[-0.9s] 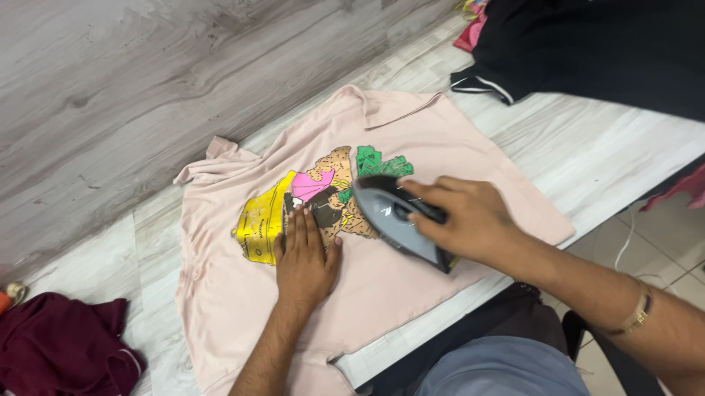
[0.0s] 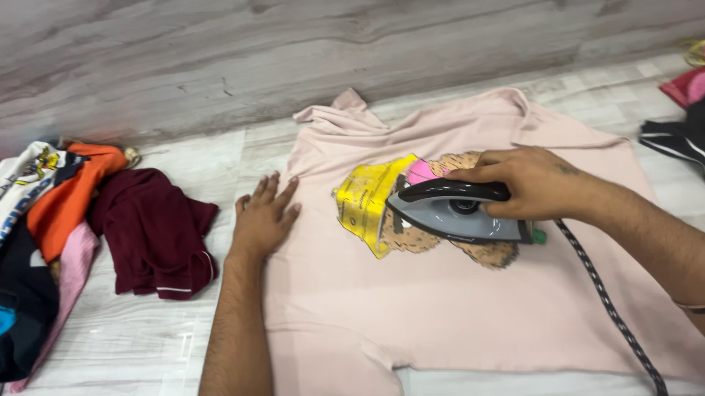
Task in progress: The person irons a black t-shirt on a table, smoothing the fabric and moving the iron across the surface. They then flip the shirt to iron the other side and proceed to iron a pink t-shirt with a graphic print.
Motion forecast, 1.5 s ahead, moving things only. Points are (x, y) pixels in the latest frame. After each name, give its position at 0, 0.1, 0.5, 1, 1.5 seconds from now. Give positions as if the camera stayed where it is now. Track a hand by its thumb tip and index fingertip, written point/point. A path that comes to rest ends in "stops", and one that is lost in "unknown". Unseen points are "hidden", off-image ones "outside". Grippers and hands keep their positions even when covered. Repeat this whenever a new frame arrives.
grey and black clothes iron: (463, 211) (449, 205) (401, 176) (440, 176) (404, 208)
left hand: (297, 207)/(295, 180) (298, 209)/(295, 182) (288, 199)/(298, 176) (287, 197)/(297, 171) (308, 198)/(296, 168)
right hand: (483, 213)/(445, 176) (461, 207)/(429, 167) (418, 173)/(379, 145) (470, 168)/(423, 152) (435, 197)/(376, 189)

